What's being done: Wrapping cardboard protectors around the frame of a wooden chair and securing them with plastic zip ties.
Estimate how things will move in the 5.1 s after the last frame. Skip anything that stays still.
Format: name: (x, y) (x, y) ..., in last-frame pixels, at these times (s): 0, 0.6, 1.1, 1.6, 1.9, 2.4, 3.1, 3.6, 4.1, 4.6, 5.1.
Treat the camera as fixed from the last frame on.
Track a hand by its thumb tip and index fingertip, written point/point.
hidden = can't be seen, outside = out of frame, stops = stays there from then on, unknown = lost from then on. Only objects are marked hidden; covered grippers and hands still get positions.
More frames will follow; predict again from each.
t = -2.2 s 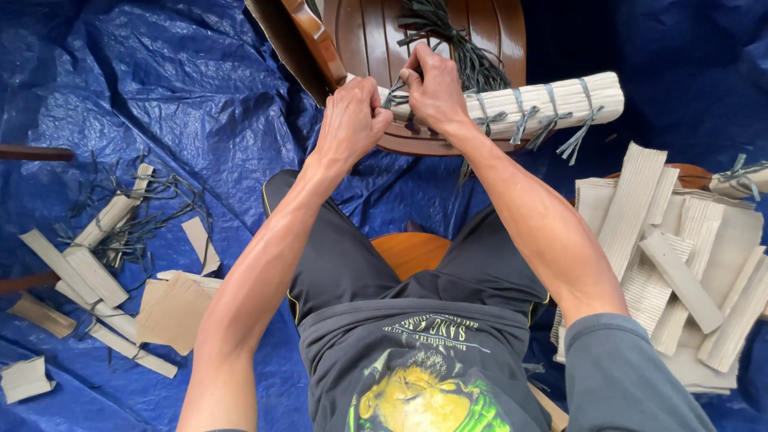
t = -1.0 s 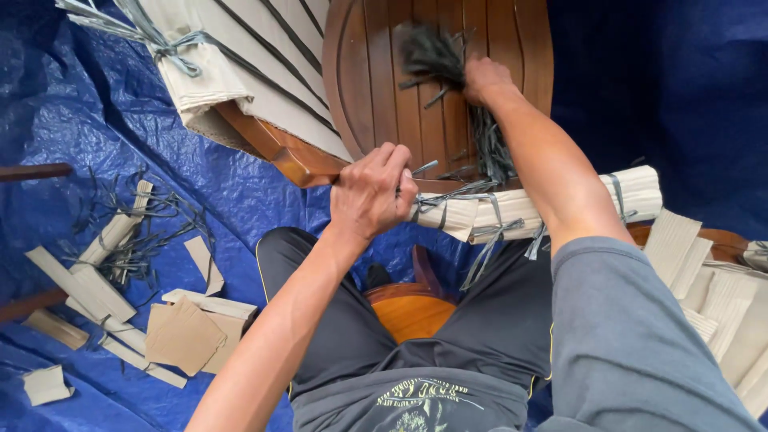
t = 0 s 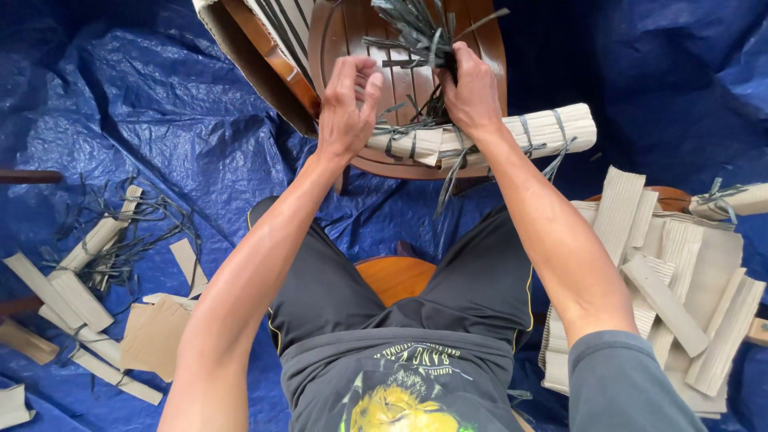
bundle of dark plastic ties: (442, 60) (439, 55) (442, 50) (459, 54) (465, 89) stops
single gray-green plastic tie: hidden (395, 38) hidden hidden hidden hidden hidden (374, 131) (384, 106) (366, 108) (368, 101)
left hand: (381, 77)/(375, 67) (383, 18)/(376, 7) unknown
right hand: (438, 66)/(448, 57) (438, 61)/(446, 50) (448, 62)/(457, 56) (462, 74)/(477, 60) (472, 56)/(480, 35) (443, 26)/(407, 37) (443, 61)/(451, 61) (379, 106)/(378, 101) (390, 97)/(368, 98) (368, 90)/(370, 93) (378, 63)/(375, 79)

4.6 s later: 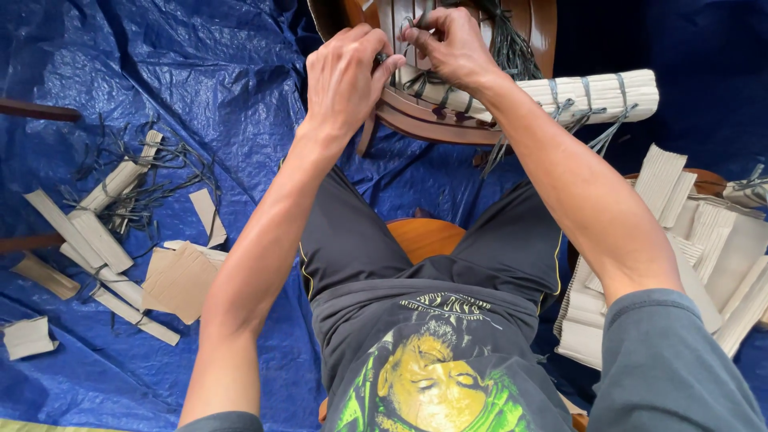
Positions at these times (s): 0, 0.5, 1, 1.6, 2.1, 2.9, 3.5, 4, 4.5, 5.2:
single gray-green plastic tie: (401, 50) (405, 41) (409, 26) (407, 41) (401, 63) (391, 64) (397, 65) (404, 58) (388, 65) (392, 69)
left hand: (402, 57)/(380, 53) (407, 46)/(394, 40) (411, 31)/(406, 29) (396, 20)/(393, 11) (405, 26)/(404, 18) (368, 54)/(380, 52) (393, 49)/(400, 43) (399, 56)/(391, 58) (362, 69)/(354, 80) (378, 64)/(369, 73)
right hand: (403, 32)/(404, 38) (419, 1)/(413, 20) outside/(406, 4) (400, 21)/(399, 31) (395, 46)/(396, 59) (406, 44)/(411, 56) (409, 58)/(413, 48) (413, 49)/(413, 40) (417, 34)/(413, 33) (417, 39)/(439, 22)

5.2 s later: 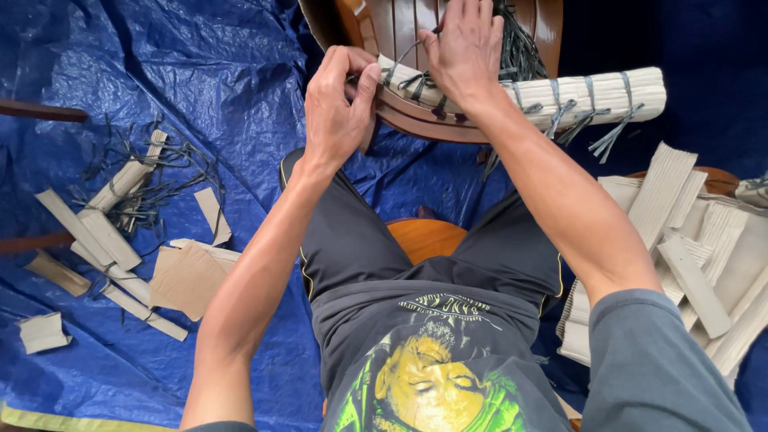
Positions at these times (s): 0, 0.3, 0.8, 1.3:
left hand: (377, 66)/(368, 75) (364, 62)/(372, 77) (368, 74)/(373, 89) (384, 91)/(375, 90)
right hand: (421, 34)/(444, 15) (398, 46)/(412, 50) (400, 52)/(406, 55) (405, 43)/(405, 53)

